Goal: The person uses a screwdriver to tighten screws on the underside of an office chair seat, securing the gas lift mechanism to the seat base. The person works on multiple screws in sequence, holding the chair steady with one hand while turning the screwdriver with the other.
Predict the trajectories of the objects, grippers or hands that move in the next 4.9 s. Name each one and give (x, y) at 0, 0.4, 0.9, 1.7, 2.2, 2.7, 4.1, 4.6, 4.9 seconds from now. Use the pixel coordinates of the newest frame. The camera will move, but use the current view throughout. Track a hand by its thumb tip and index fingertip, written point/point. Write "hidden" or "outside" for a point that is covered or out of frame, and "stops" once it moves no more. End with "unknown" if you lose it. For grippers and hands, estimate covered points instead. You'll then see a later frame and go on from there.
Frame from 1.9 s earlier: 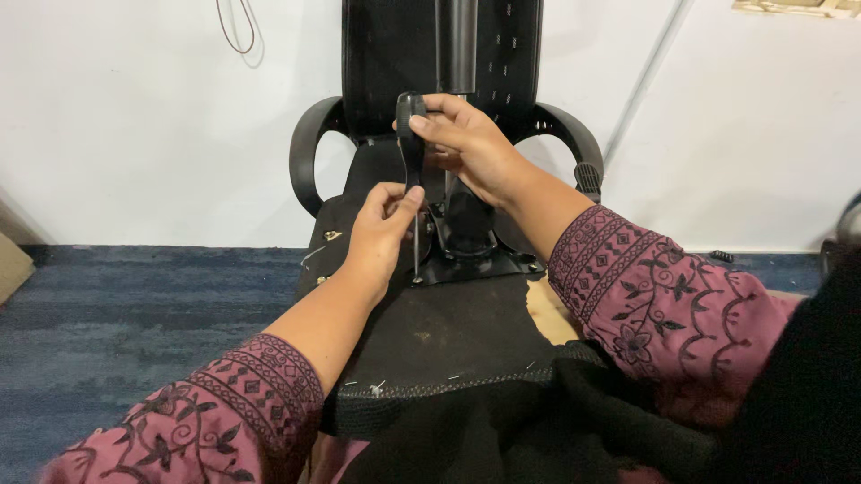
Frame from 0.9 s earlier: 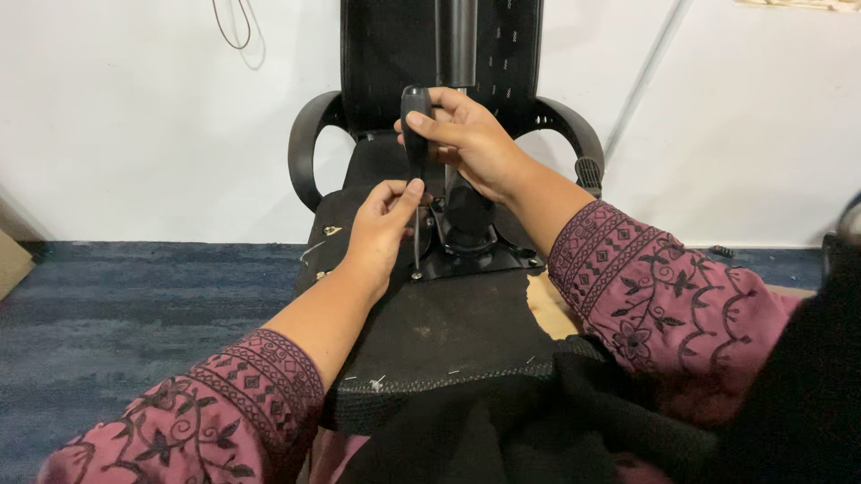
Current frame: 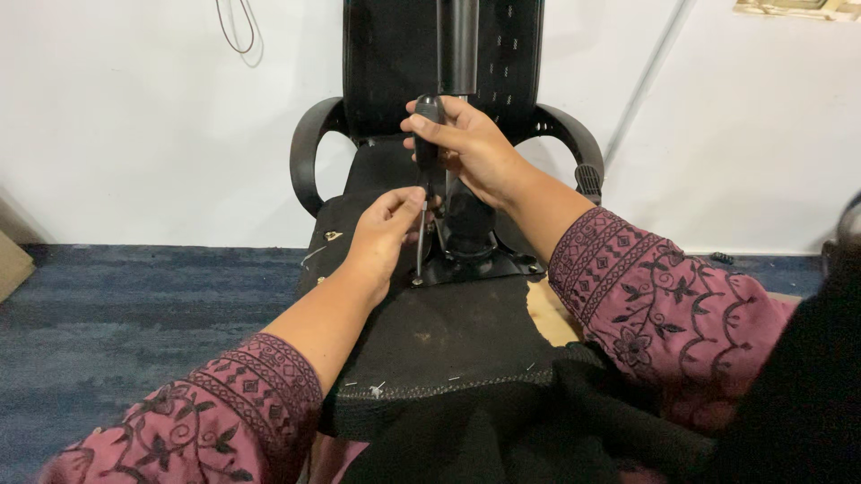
black-handled screwdriver: (428, 164) (419, 164) (412, 165) (417, 165) (413, 165) stops
right hand: (420, 122)/(412, 107) (419, 121)/(418, 107) (420, 125)/(417, 105) (424, 121)/(415, 108) (421, 121)/(412, 109) (419, 128)/(414, 108) (412, 131)/(402, 115) (412, 130)/(407, 111) (413, 123)/(398, 120)

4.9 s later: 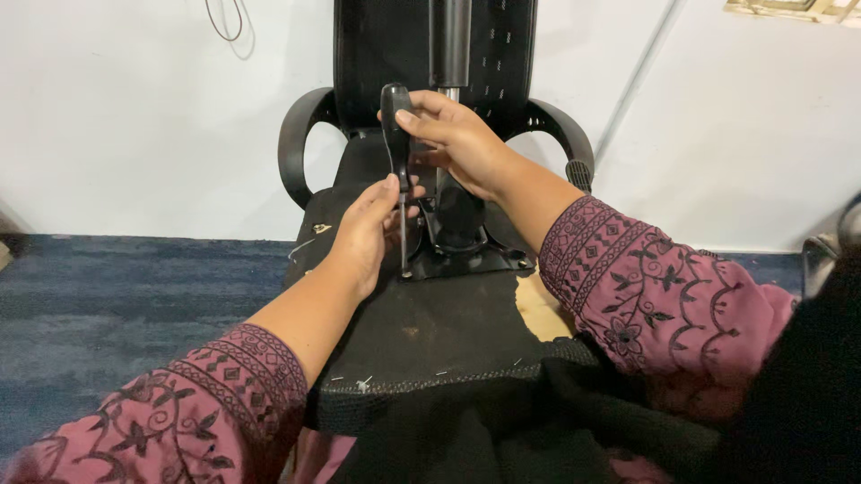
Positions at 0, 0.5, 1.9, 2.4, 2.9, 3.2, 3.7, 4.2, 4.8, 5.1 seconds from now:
black-handled screwdriver: (398, 156) (401, 156) (352, 154) (361, 150) (358, 150) (360, 150) (362, 149) (361, 149) (349, 152) (345, 146)
left hand: (392, 178)/(412, 184) (400, 173)/(415, 187) (345, 160)/(370, 168) (353, 164)/(378, 172) (350, 163)/(375, 172) (353, 164)/(377, 173) (353, 163)/(378, 173) (354, 162)/(378, 171) (344, 159)/(368, 164) (351, 157)/(356, 173)
right hand: (401, 114)/(387, 112) (403, 117)/(391, 113) (407, 262)/(409, 258) (400, 279)/(416, 270) (403, 277)/(400, 267) (410, 276)/(400, 268) (407, 283)/(402, 269) (411, 280)/(401, 274) (405, 237)/(391, 223) (427, 212)/(423, 177)

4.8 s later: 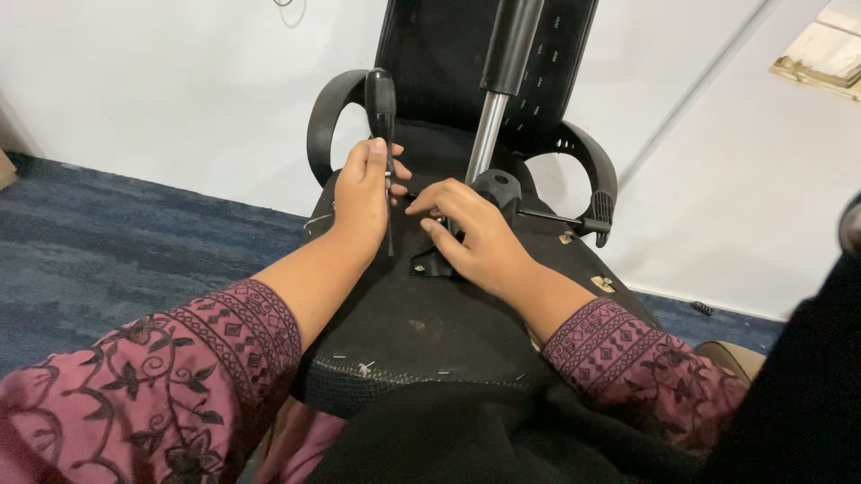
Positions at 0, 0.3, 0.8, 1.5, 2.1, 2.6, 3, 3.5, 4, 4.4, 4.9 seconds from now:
black-handled screwdriver: (383, 134) (379, 128) (404, 127) (474, 153) (449, 154) (496, 143) (500, 133) (495, 128) (519, 124) (531, 137) (538, 141)
black chair seat with gas lift mechanism: (460, 276) (460, 276) (460, 276) (460, 276) (434, 257) (477, 254) (470, 261) (496, 293) (504, 289) (508, 290) (513, 284)
left hand: (377, 141)/(398, 150) (383, 140)/(384, 157) (394, 150)/(408, 140) (327, 188)/(309, 205) (319, 207)/(334, 241) (366, 237)/(359, 299) (367, 193)/(336, 200) (377, 197)/(353, 214) (359, 202)/(346, 220) (333, 219)/(320, 240) (307, 242)/(280, 270)
right hand: (426, 227)/(415, 210) (450, 207)/(454, 171) (473, 146)/(476, 131) (447, 196)/(460, 157) (447, 173)/(441, 159) (484, 159)/(485, 144) (480, 131)/(487, 122) (478, 106)/(487, 109) (499, 103)/(504, 107) (515, 120)/(526, 117) (518, 134)/(530, 129)

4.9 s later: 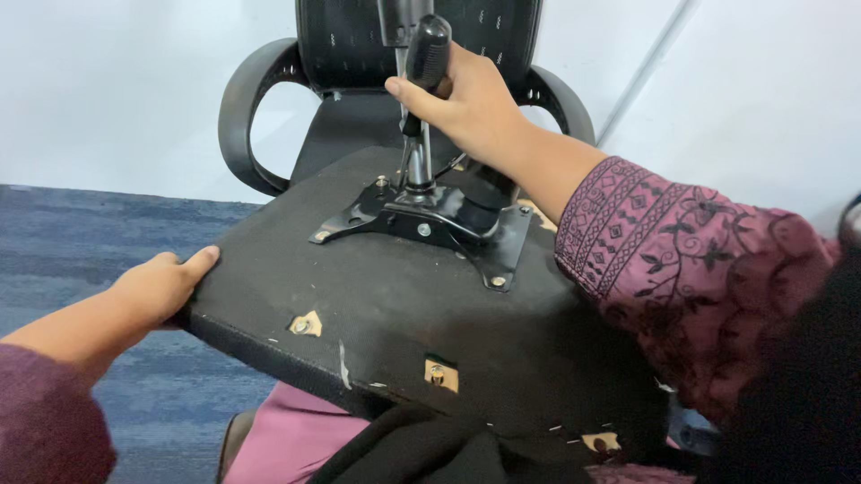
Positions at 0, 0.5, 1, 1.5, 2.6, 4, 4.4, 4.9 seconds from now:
black-handled screwdriver: (420, 94) (423, 98) (414, 119) (408, 140) (392, 116) (384, 138) (388, 145) (366, 123)
black chair seat with gas lift mechanism: (430, 262) (409, 263) (420, 268) (420, 265) (406, 245) (413, 262) (431, 255) (431, 255)
left hand: (208, 249)/(188, 284) (147, 270)/(123, 314) (183, 455)/(215, 359) (459, 373)/(502, 325) outside (126, 464)/(141, 468) (244, 236)/(229, 243) (327, 230)/(328, 213)
right hand: (390, 89)/(411, 81) (401, 93)/(415, 87) (397, 119)/(408, 112) (391, 140)/(390, 106) (364, 114)/(396, 118) (354, 140)/(387, 141) (355, 148)/(388, 118) (330, 95)/(351, 112)

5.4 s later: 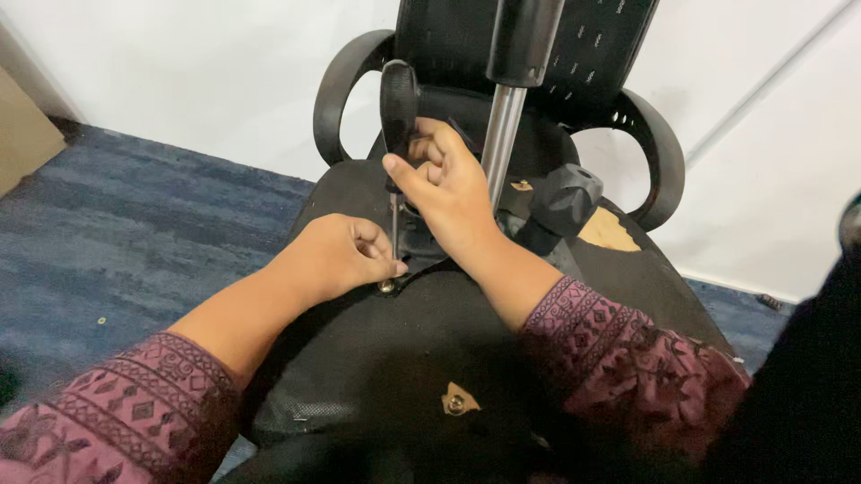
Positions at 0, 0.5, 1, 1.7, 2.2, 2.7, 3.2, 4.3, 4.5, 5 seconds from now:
black-handled screwdriver: (397, 148) (396, 153) (378, 146) (424, 154) (409, 148) (394, 145) (381, 154) (375, 161) (363, 157) (355, 160)
small metal screw: (386, 285) (390, 284) hidden hidden hidden (374, 287) (368, 299) (365, 307) stops
left hand: (398, 273)/(382, 274) (388, 282)/(378, 279) (391, 288)/(371, 276) (387, 277)/(375, 261) (370, 269)/(372, 248) (381, 283)/(374, 257) (333, 147)/(369, 132) (378, 197)/(368, 162) (366, 184)/(377, 161) (357, 178)/(370, 156)
right hand: (387, 159)/(398, 121) (392, 177)/(406, 128) (371, 182)/(383, 160) (408, 186)/(417, 186) (397, 196)/(412, 177) (392, 191)/(395, 177) (388, 198)/(367, 183) (372, 216)/(382, 198) (386, 211)/(378, 198) (500, 155)/(376, 172)

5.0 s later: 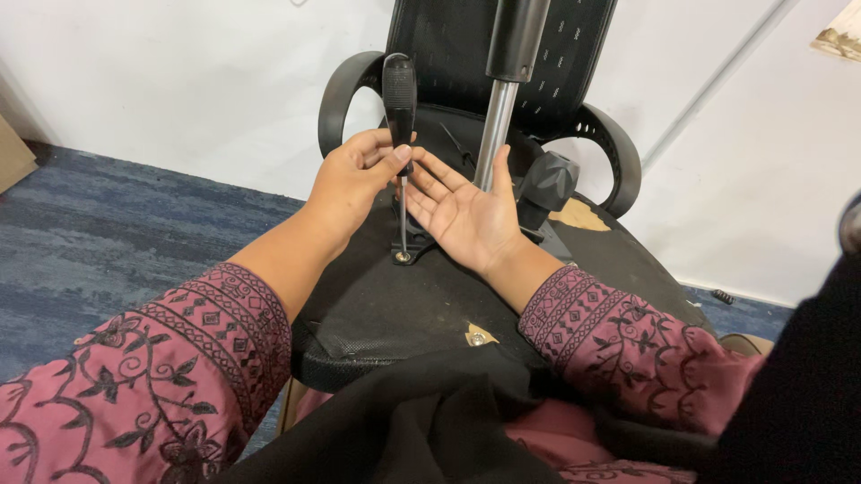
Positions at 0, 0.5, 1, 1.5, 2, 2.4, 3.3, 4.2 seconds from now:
black-handled screwdriver: (401, 138) (414, 140) (433, 144) (412, 150) (395, 136) (378, 134) (376, 133) (368, 125)
left hand: (404, 150)/(410, 139) (412, 154)/(416, 147) (294, 100)/(416, 114) (421, 163)/(434, 158) (396, 146)/(410, 146) (382, 137)/(395, 136) (381, 136)/(393, 134) (375, 129)/(385, 122)
right hand: (510, 140)/(412, 152) (461, 158)/(421, 158) (434, 178)/(419, 171) (430, 184)/(404, 184) (397, 260)/(406, 251) (404, 252)/(393, 241) (400, 257)/(394, 248) (401, 261)/(404, 256)

